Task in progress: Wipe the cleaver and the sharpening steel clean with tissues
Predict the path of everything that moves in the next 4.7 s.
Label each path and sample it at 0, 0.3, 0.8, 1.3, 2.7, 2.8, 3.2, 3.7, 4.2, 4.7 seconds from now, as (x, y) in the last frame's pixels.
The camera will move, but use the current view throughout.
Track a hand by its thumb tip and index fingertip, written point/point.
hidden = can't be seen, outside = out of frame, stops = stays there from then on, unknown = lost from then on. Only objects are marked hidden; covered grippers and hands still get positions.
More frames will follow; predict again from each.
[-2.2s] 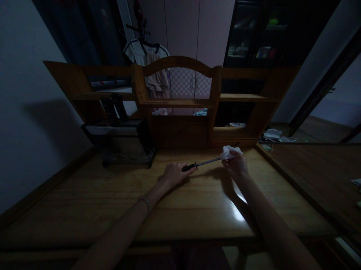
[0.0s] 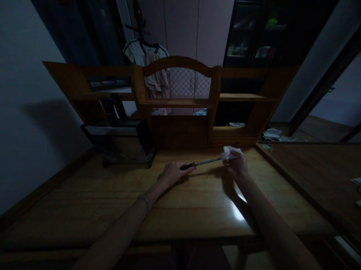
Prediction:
white tissue: (231, 152) (232, 152) (232, 152) (232, 152) (233, 153) (234, 153) (235, 153) (238, 153) (245, 153) (249, 153)
right hand: (231, 152)/(233, 152) (232, 152)/(234, 152) (233, 152)/(234, 152) (233, 152)/(234, 152) (233, 153)/(234, 152) (234, 153)/(234, 151) (236, 153)/(236, 152) (238, 154)/(240, 154) (245, 154)/(247, 154) (250, 154)/(250, 153)

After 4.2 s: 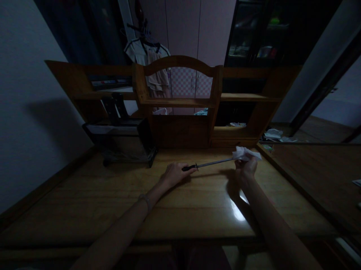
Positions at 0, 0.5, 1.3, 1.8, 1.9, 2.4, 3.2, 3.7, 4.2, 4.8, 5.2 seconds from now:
sharpening steel with black handle: (209, 164) (209, 163) (204, 154) (204, 151) (202, 148) (210, 156) (213, 157) (213, 156) (210, 155) stops
white tissue: (245, 154) (250, 153) (230, 152) (221, 152) (218, 154) (214, 159) (214, 161) (220, 157) (229, 152) (231, 151) (226, 152)
left hand: (196, 169)/(189, 171) (195, 169)/(188, 172) (192, 164)/(185, 167) (190, 162)/(184, 166) (189, 161)/(182, 165) (194, 167)/(187, 167) (194, 169)/(187, 167) (194, 168)/(187, 167) (193, 167)/(184, 168) (193, 166)/(185, 167) (193, 165)/(190, 169)
right hand: (246, 154)/(247, 154) (251, 154)/(251, 153) (234, 152)/(234, 150) (218, 153)/(217, 153) (216, 154)/(214, 153) (208, 161)/(205, 160) (205, 168)/(202, 157) (212, 160)/(209, 153) (222, 150)/(223, 147) (226, 149)/(226, 146) (219, 153)/(218, 150)

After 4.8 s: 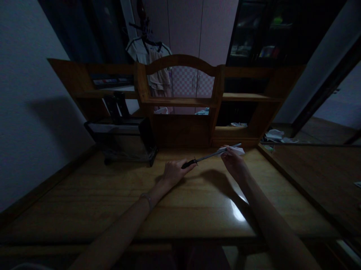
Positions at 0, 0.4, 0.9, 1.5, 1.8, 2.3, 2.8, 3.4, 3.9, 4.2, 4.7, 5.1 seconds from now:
right hand: (228, 149)/(228, 146) (221, 153)/(219, 150) (222, 151)/(219, 150) (222, 151)/(219, 151) (223, 149)/(220, 150) (225, 148)/(222, 151) (224, 148)/(222, 150) (228, 147)/(226, 149) (231, 147)/(230, 148) (233, 146)/(233, 148) (235, 149)/(233, 150) (234, 151)/(232, 151)

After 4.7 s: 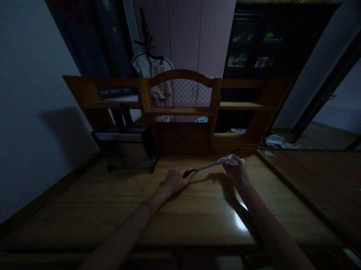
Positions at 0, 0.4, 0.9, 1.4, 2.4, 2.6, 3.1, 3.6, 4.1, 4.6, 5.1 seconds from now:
white tissue: (229, 160) (229, 161) (229, 161) (227, 161) (215, 164) (219, 162) (224, 160) (215, 164) (215, 164) (220, 163) (224, 163)
left hand: (195, 173)/(189, 176) (194, 173)/(189, 176) (195, 173)/(190, 175) (195, 173)/(189, 176) (196, 172)/(190, 174) (196, 172)/(191, 174) (195, 171)/(192, 174) (196, 173)/(191, 175) (197, 174)/(192, 177) (197, 174)/(197, 177) (197, 175)/(197, 179)
right hand: (233, 155)/(231, 156) (232, 157)/(231, 157) (232, 157)/(231, 157) (229, 157)/(230, 157) (216, 163)/(214, 161) (221, 163)/(219, 159) (225, 161)/(223, 156) (213, 169)/(209, 163) (214, 169)/(210, 165) (218, 168)/(215, 164) (224, 166)/(223, 162)

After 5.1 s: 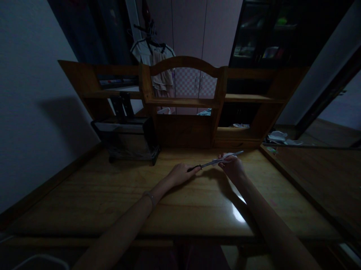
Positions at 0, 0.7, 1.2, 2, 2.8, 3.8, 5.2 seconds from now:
white tissue: (227, 157) (227, 159) (228, 159) (232, 158) (239, 159) (240, 156) (222, 158)
right hand: (226, 160)/(226, 156) (226, 160)/(228, 158) (226, 160)/(227, 158) (231, 158)/(232, 155) (241, 158)/(242, 156) (243, 158)/(246, 155) (218, 160)/(215, 154)

